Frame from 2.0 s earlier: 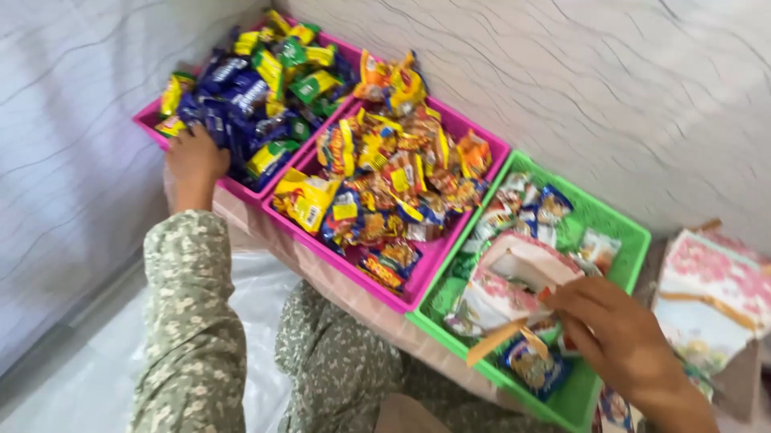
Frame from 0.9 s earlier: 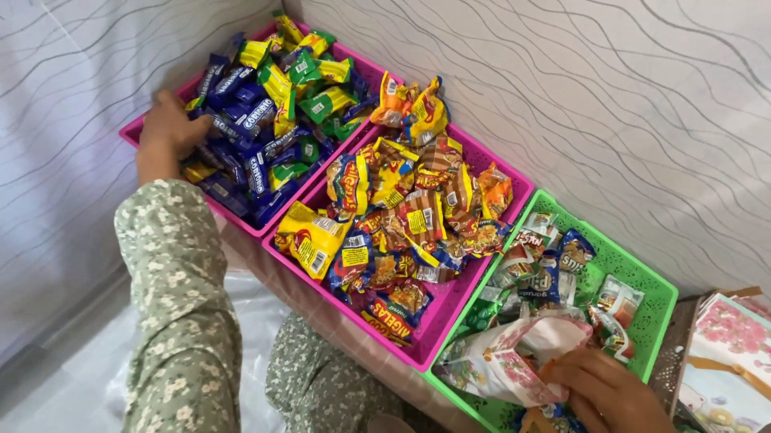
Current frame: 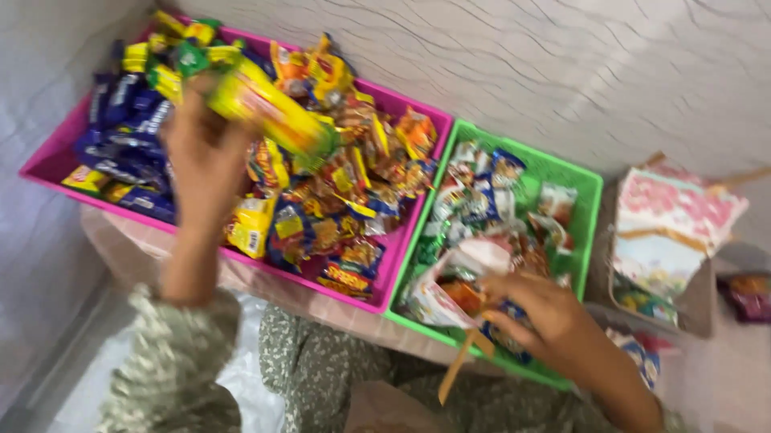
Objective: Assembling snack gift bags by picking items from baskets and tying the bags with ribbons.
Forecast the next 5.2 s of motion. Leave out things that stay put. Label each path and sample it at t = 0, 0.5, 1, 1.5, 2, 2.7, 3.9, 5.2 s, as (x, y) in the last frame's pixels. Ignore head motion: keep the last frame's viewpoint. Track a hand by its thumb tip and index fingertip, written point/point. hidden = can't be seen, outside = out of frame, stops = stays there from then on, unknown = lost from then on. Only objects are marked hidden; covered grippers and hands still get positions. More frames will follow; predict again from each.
pink floral gift bag with gold ribbon: (455, 286) (471, 317) (471, 312) (453, 306) (456, 303) (486, 310) (477, 301) (462, 296)
yellow and green wafer packet: (271, 109) (492, 286) (477, 294) (463, 287) (451, 281) (491, 299) (485, 295) (473, 289)
left hand: (258, 120)/(234, 79) (480, 315)/(483, 262) (442, 313)/(441, 322) (432, 307)/(428, 315) (436, 317)/(437, 314) (452, 320)/(444, 319) (464, 348)/(472, 349) (461, 301)/(475, 314)
right hand: (492, 321)/(485, 284) (505, 311)/(505, 278) (498, 298)/(489, 284) (452, 272)/(452, 279) (476, 285)/(473, 294) (489, 338)/(521, 325) (475, 358)/(471, 343) (451, 405)/(451, 409)

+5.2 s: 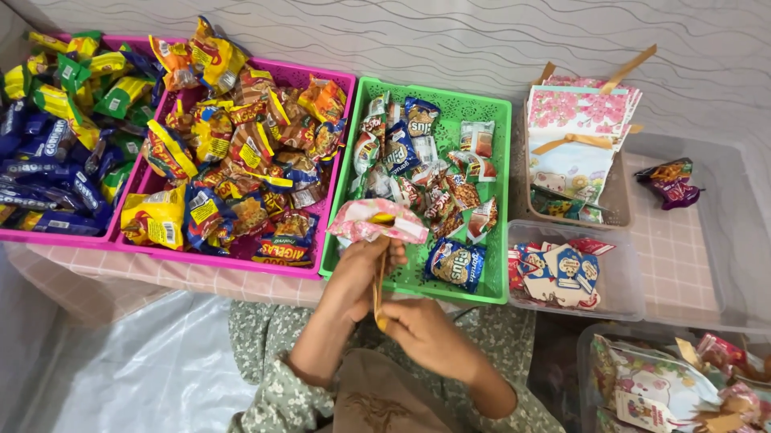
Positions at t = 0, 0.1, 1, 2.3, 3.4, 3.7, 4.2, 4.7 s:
left hand: (383, 236)/(399, 244) (385, 237)/(397, 244) (391, 231)/(402, 252) (394, 237)/(395, 261) (378, 259)/(385, 252) (391, 270)/(395, 278) (383, 240)/(403, 243) (382, 235)/(397, 231)
right hand: (386, 327)/(388, 332) (385, 341)/(389, 340) (403, 224)/(380, 200) (381, 191)/(371, 191) (390, 242)/(390, 250) (389, 239)/(383, 237) (400, 253)/(391, 249) (396, 269)/(386, 269)

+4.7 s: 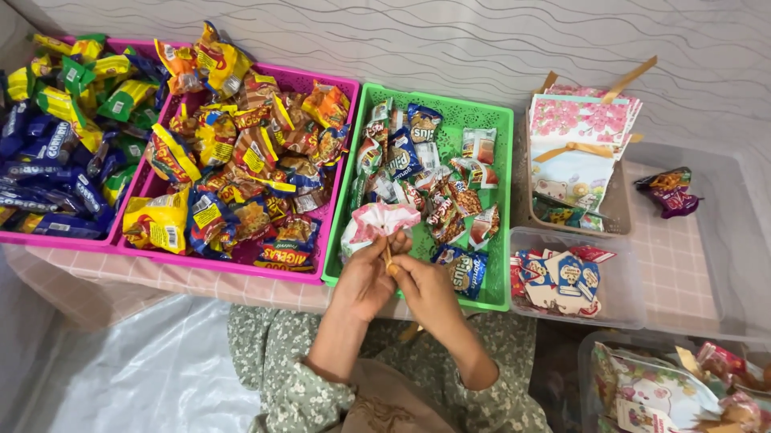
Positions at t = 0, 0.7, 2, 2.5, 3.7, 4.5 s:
pink floral gift bag with gold ribbon: (378, 229) (370, 206) (379, 206) (380, 210) stops
left hand: (381, 236)/(396, 233) (367, 228)/(379, 226) (375, 221)/(383, 215) (377, 225)/(377, 221) (384, 223)/(385, 223) (376, 223)/(382, 226)
right hand: (396, 271)/(385, 271) (375, 252)/(370, 250) (396, 215)/(390, 207) (388, 212)/(389, 205) (391, 214)/(388, 211) (388, 232)/(389, 223)

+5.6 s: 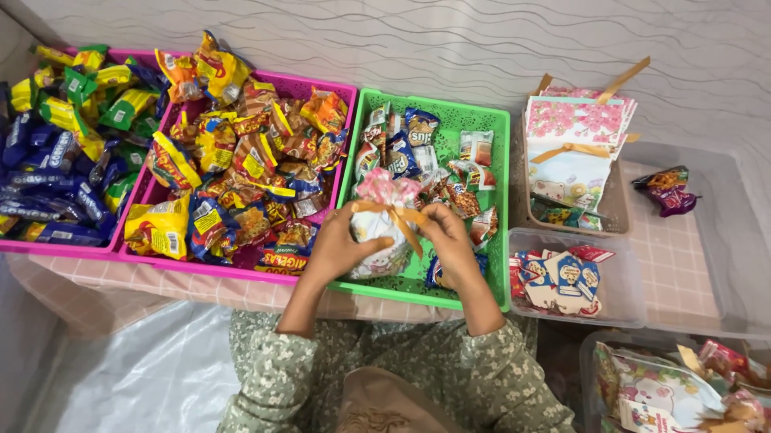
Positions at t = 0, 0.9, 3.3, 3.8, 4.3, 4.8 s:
pink floral gift bag with gold ribbon: (384, 229) (423, 198) outside outside outside outside
left hand: (395, 246)/(375, 205) (425, 243)/(391, 192) unknown
right hand: (421, 217)/(419, 219) (408, 253)/(436, 195) outside outside outside (656, 243)/(661, 226)

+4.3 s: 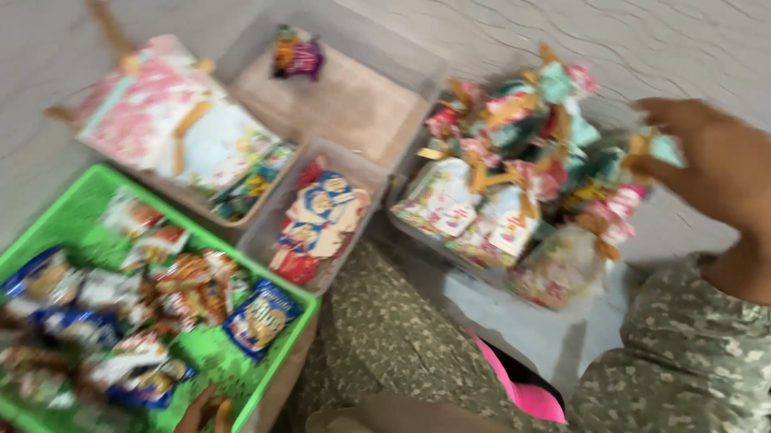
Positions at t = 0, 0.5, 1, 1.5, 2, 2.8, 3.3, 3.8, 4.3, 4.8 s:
pink floral gift bag with gold ribbon: (181, 130) (181, 130) (186, 134) (144, 127) (86, 355) (167, 395) (180, 371) (192, 377) (198, 383) (203, 385)
left hand: (230, 413)/(217, 388) (212, 412)/(199, 396) (205, 407)/(196, 392) (195, 409)/(190, 392) outside outside outside outside/(105, 428) outside outside
right hand: (636, 171)/(643, 112) (268, 148)/(255, 131) (195, 106)/(195, 85) (129, 86)/(133, 83) (62, 335)/(51, 333) (131, 400)/(123, 391) (116, 286)/(103, 275) (284, 80)/(276, 43) (279, 60)/(278, 51) (297, 44)/(303, 31)

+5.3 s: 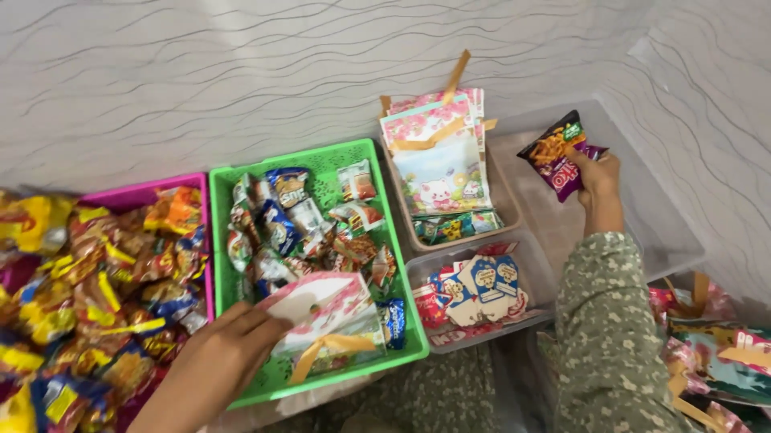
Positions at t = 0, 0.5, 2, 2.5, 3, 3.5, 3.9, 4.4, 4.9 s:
pink floral gift bag with gold ribbon: (325, 327) (307, 344) (253, 383) (243, 375) (230, 383) (238, 428) (227, 387) (190, 378) (183, 359)
purple Twistko snack packet: (561, 155) (340, 239) (231, 359) (221, 349) (181, 344) (151, 393) (147, 393) (142, 392) (138, 391)
left hand: (272, 347)/(284, 329) (273, 338)/(274, 337) (234, 358)/(239, 353) (223, 343)/(230, 340) (177, 343)/(184, 345) (159, 380)/(166, 387) (140, 376)/(151, 377) (161, 398)/(165, 400) (167, 397)/(169, 404)
right hand: (572, 150)/(580, 150) (351, 224)/(356, 186) (256, 337)/(237, 325) (265, 308)/(247, 287) (282, 313)/(272, 316) (256, 341)/(259, 337) (256, 320)/(269, 322) (297, 237)/(285, 234) (259, 221)/(281, 212)

